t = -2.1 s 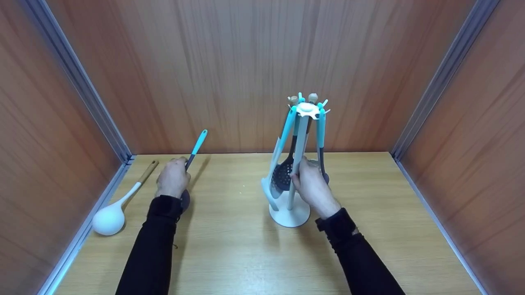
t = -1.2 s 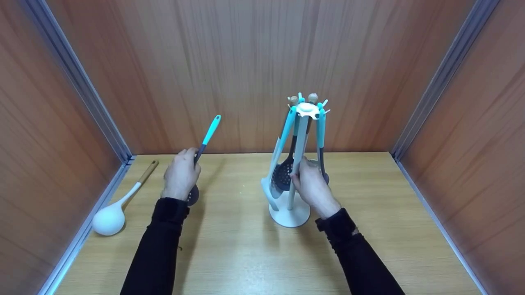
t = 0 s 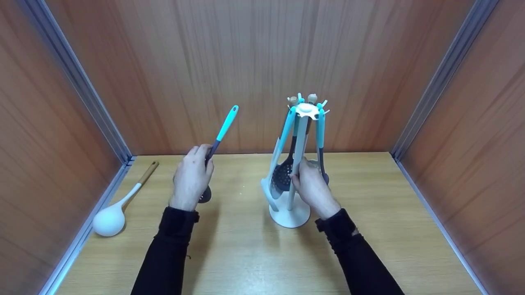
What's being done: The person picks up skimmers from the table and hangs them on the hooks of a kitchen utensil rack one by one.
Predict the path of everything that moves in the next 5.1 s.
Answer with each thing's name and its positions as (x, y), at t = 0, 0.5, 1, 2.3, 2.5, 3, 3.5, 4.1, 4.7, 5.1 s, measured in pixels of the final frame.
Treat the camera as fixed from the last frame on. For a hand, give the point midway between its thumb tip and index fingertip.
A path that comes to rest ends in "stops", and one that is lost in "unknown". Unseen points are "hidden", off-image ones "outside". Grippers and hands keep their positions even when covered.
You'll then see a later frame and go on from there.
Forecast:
dark skimmer with turquoise handle: (212, 152) (217, 152) (224, 154) (242, 165) (245, 166) (254, 171) (258, 172) (261, 172) (265, 171) (267, 172)
left hand: (208, 153) (214, 154) (220, 155) (239, 164) (242, 166) (251, 172) (256, 172) (260, 172) (262, 171) (264, 171)

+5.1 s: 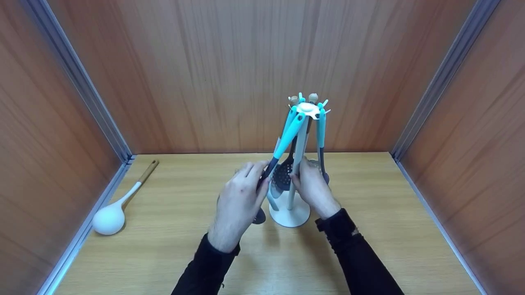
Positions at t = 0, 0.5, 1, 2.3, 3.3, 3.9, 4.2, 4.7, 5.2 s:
dark skimmer with turquoise handle: (267, 171) (273, 173) (279, 174) (287, 175) stops
left hand: (265, 170) (270, 173) (276, 176) (282, 181) (280, 185) (273, 189) (264, 188) (241, 182) (221, 181)
right hand: (289, 168) (289, 167) (290, 167) (289, 167) (291, 173) (290, 183) (288, 189) (284, 199) (281, 211)

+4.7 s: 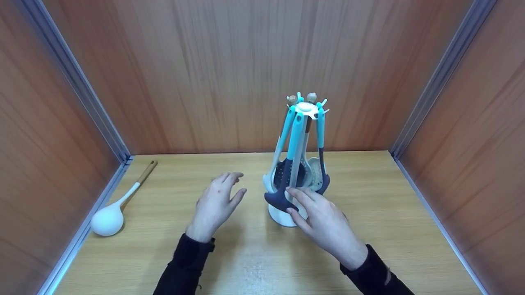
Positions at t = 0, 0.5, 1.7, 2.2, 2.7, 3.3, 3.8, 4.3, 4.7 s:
white ladle with wooden handle: (125, 197) (125, 197) (125, 197) (125, 197) (125, 197) (125, 197) (125, 197) (132, 200) (138, 203)
left hand: (240, 182) (220, 181) (176, 180) (164, 183) (152, 185) (141, 192) (139, 197) stops
right hand: (283, 200) (281, 211) (271, 243) (268, 248) (268, 250) stops

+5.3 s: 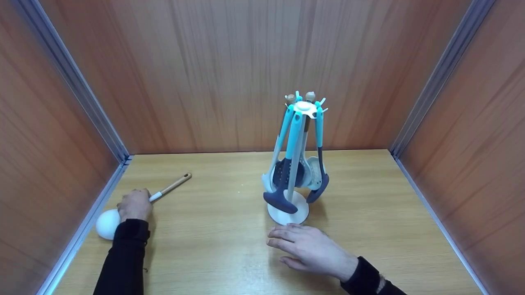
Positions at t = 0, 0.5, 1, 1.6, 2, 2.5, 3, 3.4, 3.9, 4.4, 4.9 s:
white ladle with wooden handle: (140, 206) (143, 203) (151, 195) (162, 184) (170, 179) (181, 177) (190, 178) (196, 180) (206, 183) (217, 187) (232, 193)
left hand: (142, 202) (146, 199) (155, 189) (164, 177) (173, 174) (183, 173) (194, 175) (200, 177) (209, 180) (221, 184) (233, 192)
right hand: (270, 253) (270, 251) (269, 251) (268, 249) (268, 248) (269, 244) (271, 238) (272, 234) (274, 228) (277, 221) (281, 213)

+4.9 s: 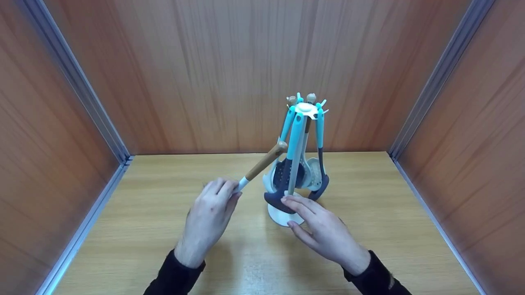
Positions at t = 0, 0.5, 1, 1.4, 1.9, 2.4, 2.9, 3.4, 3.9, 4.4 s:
white ladle with wooden handle: (234, 192) (247, 200) (260, 207) (268, 211) (272, 213) (278, 214) (288, 209) (297, 203) (308, 195) (315, 190)
left hand: (235, 191) (249, 200) (261, 208) (270, 212) (274, 214) (278, 214) (269, 208) (253, 192) (237, 183) (227, 179)
right hand: (282, 213) (282, 206) (279, 203) (276, 201) (277, 202) (281, 201) (289, 193) (296, 186) (304, 176) (309, 170)

